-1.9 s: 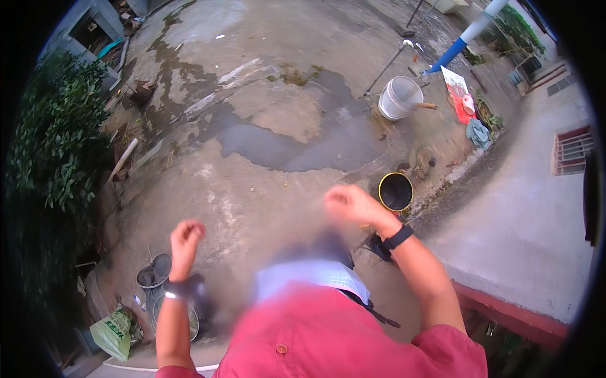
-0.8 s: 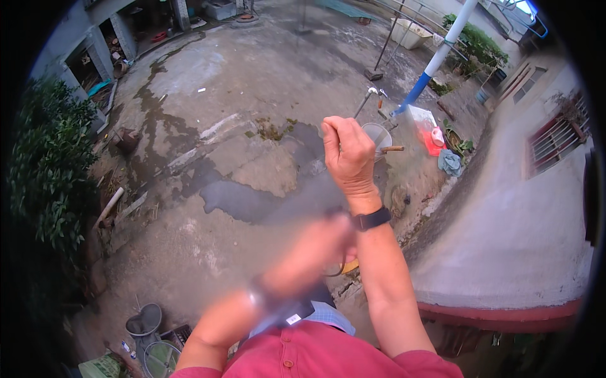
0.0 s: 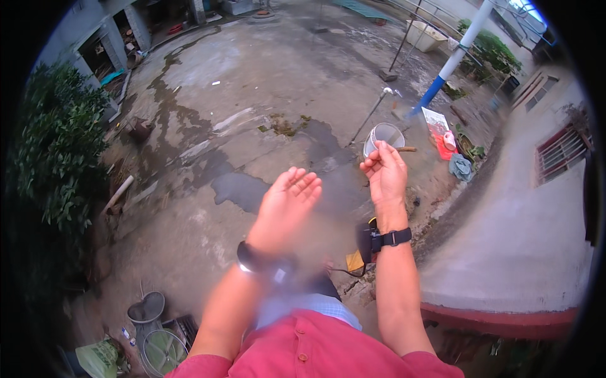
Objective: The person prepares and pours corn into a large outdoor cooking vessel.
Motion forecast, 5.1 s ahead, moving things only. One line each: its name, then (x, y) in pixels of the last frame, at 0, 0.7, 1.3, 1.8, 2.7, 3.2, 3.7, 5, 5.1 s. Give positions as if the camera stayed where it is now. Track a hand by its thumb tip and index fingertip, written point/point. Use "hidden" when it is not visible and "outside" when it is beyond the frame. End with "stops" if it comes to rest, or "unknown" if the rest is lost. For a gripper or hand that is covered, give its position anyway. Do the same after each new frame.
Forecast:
wooden-handled metal shovel spatula: (401, 149) (401, 149) (401, 149) (401, 149) (401, 149) (401, 149) (401, 149) (407, 135) (406, 135)
left hand: (294, 170)/(305, 173) (303, 159)/(305, 158) (342, 122)/(343, 121) (362, 112)/(365, 114) (381, 129)/(381, 133) (370, 135)/(371, 138) (364, 136)/(364, 139) (383, 138)/(384, 139) (384, 139)/(385, 139)
right hand: (385, 144)/(378, 144) (422, 185)/(417, 185) (444, 170)/(440, 170) (435, 164)/(432, 164) (414, 162)/(411, 164) (390, 169)/(388, 171) (381, 171)/(381, 171) (413, 146)/(412, 151) (409, 144)/(408, 148)

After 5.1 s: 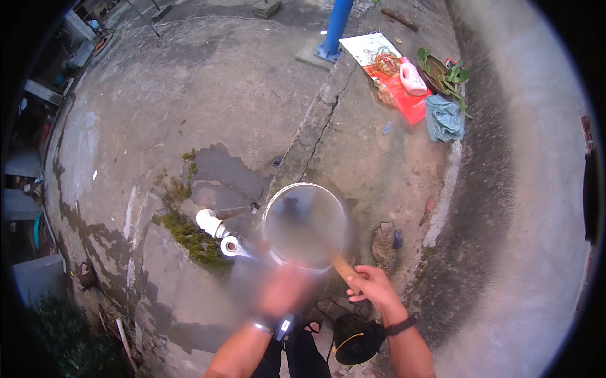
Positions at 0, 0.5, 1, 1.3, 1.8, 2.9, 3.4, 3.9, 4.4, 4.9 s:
wooden-handled metal shovel spatula: (336, 260) (341, 270) (356, 279) (358, 281) (368, 288) (373, 296) (364, 295) (366, 297) (363, 238) (373, 299)
right hand: (352, 275)/(353, 273) (367, 310)/(367, 304) (382, 333)/(383, 318) (391, 340)/(392, 322) (400, 351)/(400, 332) (404, 358)/(409, 335) (392, 351)/(393, 333) (404, 359)/(403, 338) (399, 321)/(410, 288) (405, 363)/(409, 341)

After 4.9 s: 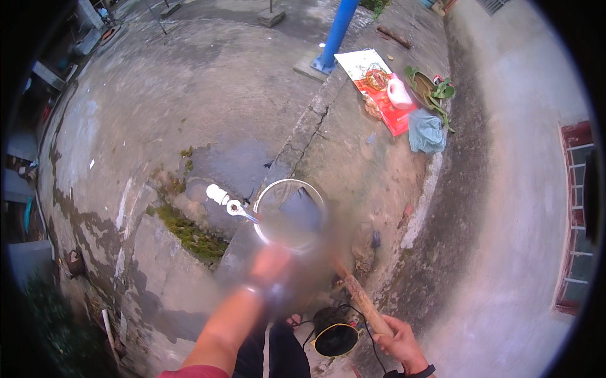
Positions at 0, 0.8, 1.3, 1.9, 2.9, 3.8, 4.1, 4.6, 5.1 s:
wooden-handled metal shovel spatula: (343, 271) (333, 272) (324, 225) (343, 272) (336, 263) (339, 266) (335, 278) (328, 273) (324, 231)
right hand: (375, 336)/(378, 317) (365, 331)/(362, 316) (360, 294)/(363, 270) (378, 336)/(380, 317) (373, 329)/(373, 310) (375, 335)/(378, 314) (367, 339)/(367, 324) (358, 331)/(357, 316) (357, 307)/(364, 279)

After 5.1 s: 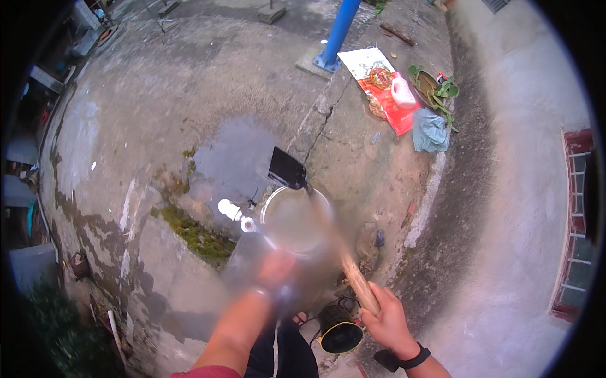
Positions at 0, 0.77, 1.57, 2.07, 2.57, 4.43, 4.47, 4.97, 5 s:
white plastic bucket: (296, 221) (298, 216) (296, 215) (301, 236) (299, 280) outside outside outside outside
wooden-handled metal shovel spatula: (335, 241) (409, 299) (403, 364) outside outside outside outside outside outside
left hand: (283, 253)/(285, 250) (264, 213)/(274, 219) (274, 205)/(274, 207) (287, 219)/(286, 223) (297, 257)/(289, 258) outside outside outside outside
right hand: (366, 312)/(372, 287) (405, 375)/(408, 358) outside outside outside outside outside outside outside

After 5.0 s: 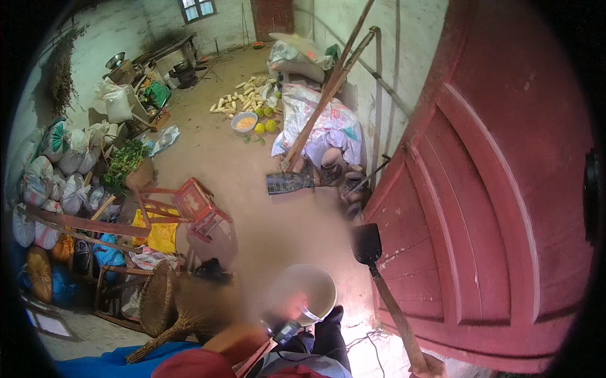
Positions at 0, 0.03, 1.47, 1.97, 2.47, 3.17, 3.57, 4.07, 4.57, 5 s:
white plastic bucket: (305, 294) (301, 291) (209, 150) (199, 147) (178, 130) (173, 112) (174, 97) (185, 83) (197, 74) (203, 68)
wooden-handled metal shovel spatula: (389, 301) (388, 297) (248, 94) (225, 78) (210, 65) (209, 53) (222, 49) (250, 46) (275, 55) (260, 44)
left hand: (305, 299)/(299, 299) (300, 294)/(294, 294) (204, 161)/(203, 156) (191, 156)/(191, 153) (171, 134)/(170, 133) (160, 115)/(160, 116) (163, 98)/(163, 99) (173, 84)/(173, 86) (181, 74)/(181, 74) (198, 68)/(198, 69)
right hand: (414, 373)/(414, 361) (415, 367)/(414, 354) (270, 88)/(270, 94) (241, 71)/(243, 75) (223, 57)/(224, 61) (216, 50)/(217, 51) (226, 47)/(227, 49) (252, 44)/(252, 45) (272, 56)/(274, 58) (263, 41)/(264, 41)

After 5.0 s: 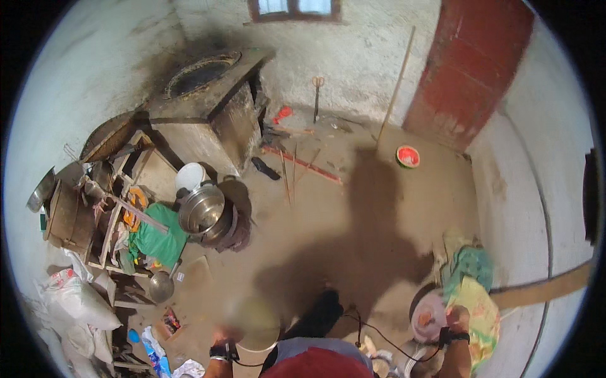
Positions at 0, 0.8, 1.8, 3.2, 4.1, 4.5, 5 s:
white plastic bucket: (253, 323) (277, 244) (277, 98) (188, 34) (185, 48) (191, 49) (193, 66)
wooden-handled metal shovel spatula: (436, 312) hidden (262, 90) hidden hidden hidden hidden
left hand: (239, 326)/(239, 327) (274, 269)/(271, 272) (279, 101)/(282, 93) (189, 28)/(191, 23) (177, 44)/(179, 40) (174, 51)/(174, 51) (178, 74)/(179, 80)
right hand: (449, 313)/(450, 317) (277, 241)/(276, 244) (280, 89)/(279, 97) (188, 24)/(190, 28) (181, 38)/(178, 44) (220, 64)/(220, 57) (215, 73)/(219, 68)

